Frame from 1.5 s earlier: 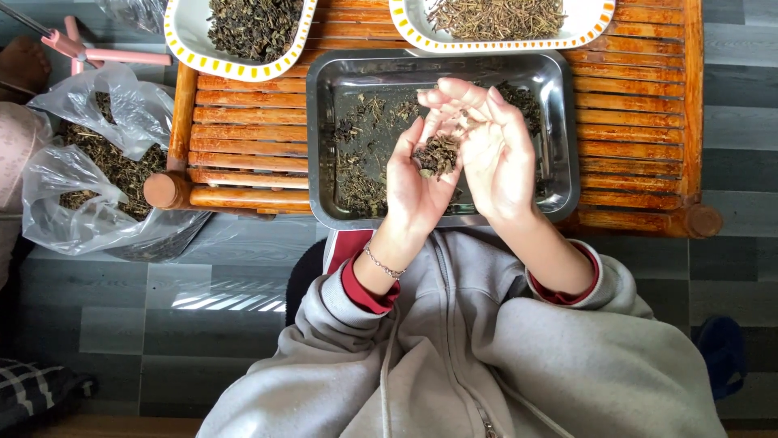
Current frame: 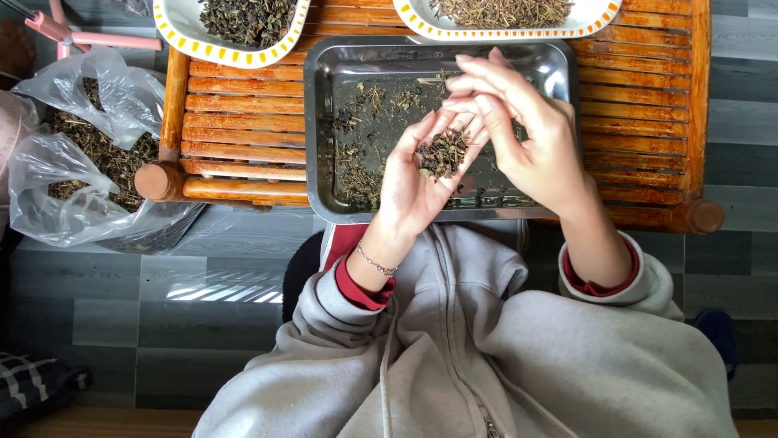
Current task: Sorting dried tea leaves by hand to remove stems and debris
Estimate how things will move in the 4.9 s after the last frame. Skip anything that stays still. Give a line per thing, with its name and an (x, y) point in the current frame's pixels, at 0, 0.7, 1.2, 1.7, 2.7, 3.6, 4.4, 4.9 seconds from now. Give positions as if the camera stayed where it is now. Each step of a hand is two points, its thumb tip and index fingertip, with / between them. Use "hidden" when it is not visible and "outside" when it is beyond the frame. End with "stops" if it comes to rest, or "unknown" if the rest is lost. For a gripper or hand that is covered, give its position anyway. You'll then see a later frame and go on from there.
left hand: (432, 116)/(458, 105) (418, 110)/(462, 73) (415, 111)/(460, 76) (418, 113)/(465, 86) (424, 118)/(463, 101) (413, 115)/(451, 85) (419, 119)/(456, 89) (423, 125)/(459, 93)
right hand: (478, 104)/(465, 65) (469, 144)/(476, 129) (497, 96)/(510, 94) unknown

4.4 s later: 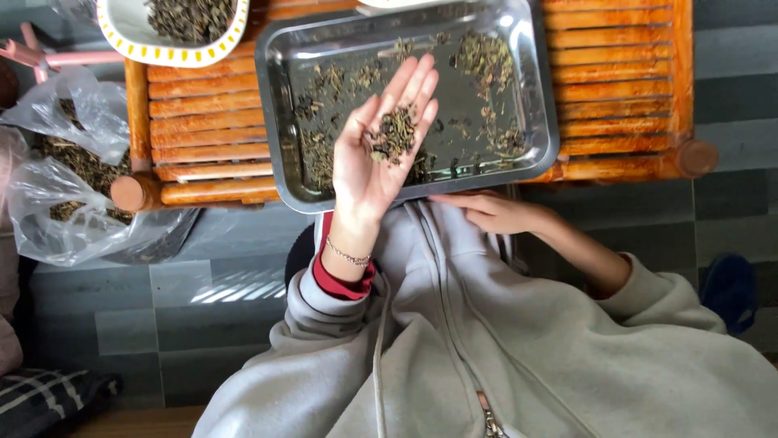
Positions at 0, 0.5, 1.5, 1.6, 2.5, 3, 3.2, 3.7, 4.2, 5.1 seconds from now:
handful of dried tea leaves: (394, 134) (397, 136) (383, 140) (385, 142) (382, 144) (380, 142) (397, 130) (410, 120) (410, 128) (413, 134)
left hand: (376, 98)/(412, 60) (382, 103)/(416, 64) (370, 110)/(402, 70) (371, 111)/(403, 72) (370, 115)/(404, 76) (368, 111)/(400, 72) (382, 97)/(413, 56) (383, 90)/(401, 55) (385, 97)/(411, 55) (390, 102)/(419, 67)
right hand: (468, 209)/(430, 197) (457, 199)/(413, 198) (445, 260)/(434, 246) (438, 267)/(429, 257) (446, 266)/(436, 263) (471, 253)/(462, 249) (490, 180)/(488, 203) (445, 29)/(413, 41) (454, 24)/(405, 17) (406, 60)/(395, 48)

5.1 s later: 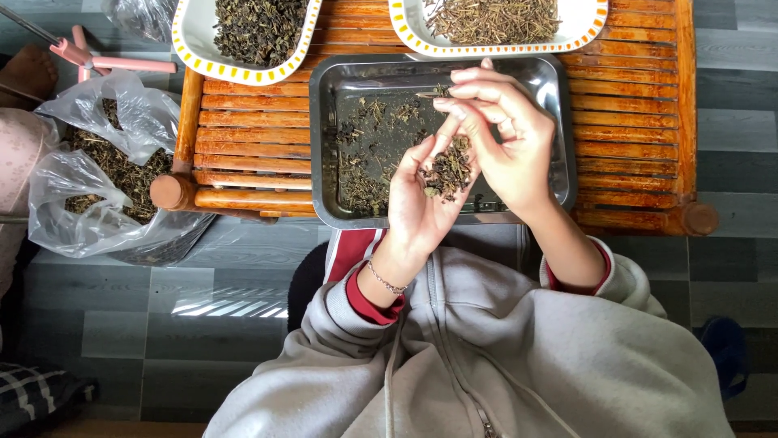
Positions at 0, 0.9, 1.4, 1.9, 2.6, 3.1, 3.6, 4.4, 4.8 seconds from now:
handful of dried tea leaves: (447, 169) (443, 169) (432, 161) (433, 161) (435, 162) (432, 161) (422, 159) (426, 159) (428, 160)
left hand: (430, 139)/(460, 112) (425, 136)/(462, 103) (403, 131)/(442, 90) (404, 129)/(444, 91) (409, 130)/(446, 93) (417, 134)/(449, 92) (400, 132)/(433, 89) (403, 127)/(438, 89) (409, 129)/(445, 94)
right hand: (461, 105)/(453, 94) (483, 102)/(475, 57) (457, 152)/(464, 145) (456, 159)/(468, 148) (454, 162)/(464, 155) (466, 141)/(480, 136) (504, 31)/(503, 22) (446, 161)/(442, 144) (446, 166)/(442, 150)

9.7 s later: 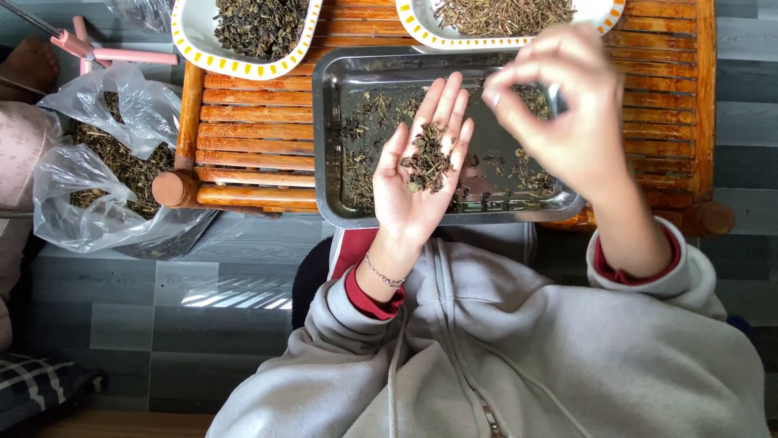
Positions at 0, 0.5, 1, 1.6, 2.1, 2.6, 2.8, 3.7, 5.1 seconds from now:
right hand: (487, 82)/(494, 85) (454, 160)/(457, 154) (434, 182)/(446, 168) (444, 168)/(453, 161) (454, 166)/(466, 162) (458, 168)/(469, 163) (461, 167)/(469, 163) (477, 141)/(487, 139) (474, 132)/(488, 132)

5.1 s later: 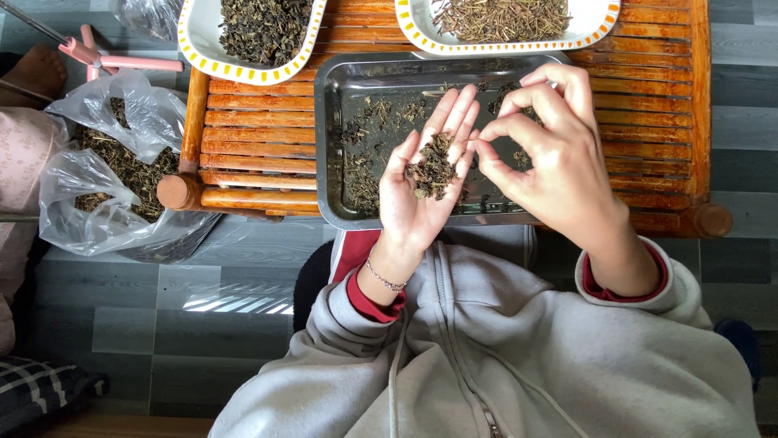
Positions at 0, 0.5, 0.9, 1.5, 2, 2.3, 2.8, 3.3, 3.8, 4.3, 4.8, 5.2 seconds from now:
left hand: (417, 132)/(453, 90) (416, 131)/(451, 90) (412, 130)/(451, 89) (415, 131)/(458, 102) (414, 134)/(450, 128) (415, 132)/(450, 126) (414, 131)/(456, 119) (411, 130)/(450, 121) (410, 127)/(461, 105) (408, 127)/(458, 95) (410, 128)/(454, 92) (403, 130)/(448, 94)

